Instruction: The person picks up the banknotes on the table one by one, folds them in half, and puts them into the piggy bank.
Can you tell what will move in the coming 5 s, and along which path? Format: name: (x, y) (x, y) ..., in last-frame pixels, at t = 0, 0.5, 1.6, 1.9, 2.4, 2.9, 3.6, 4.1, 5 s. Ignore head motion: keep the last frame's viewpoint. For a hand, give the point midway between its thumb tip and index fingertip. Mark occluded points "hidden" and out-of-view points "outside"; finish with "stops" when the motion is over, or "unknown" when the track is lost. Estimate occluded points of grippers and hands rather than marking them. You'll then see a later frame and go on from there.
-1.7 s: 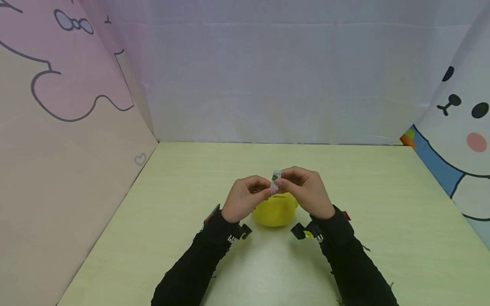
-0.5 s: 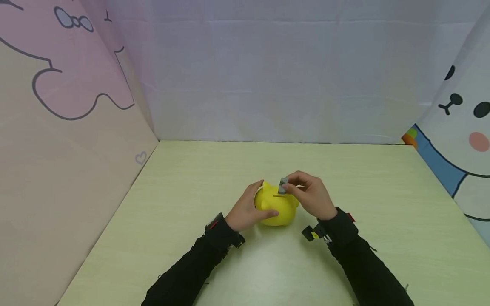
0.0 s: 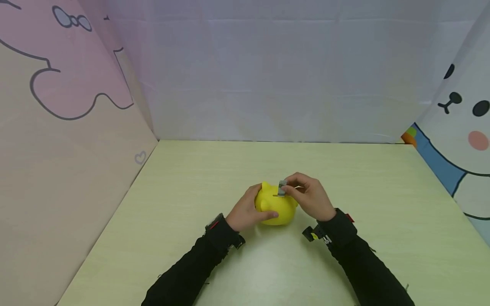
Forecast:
right hand: (282, 188) (280, 189) (280, 194) (281, 192) (281, 191) (279, 195) (279, 196) stops

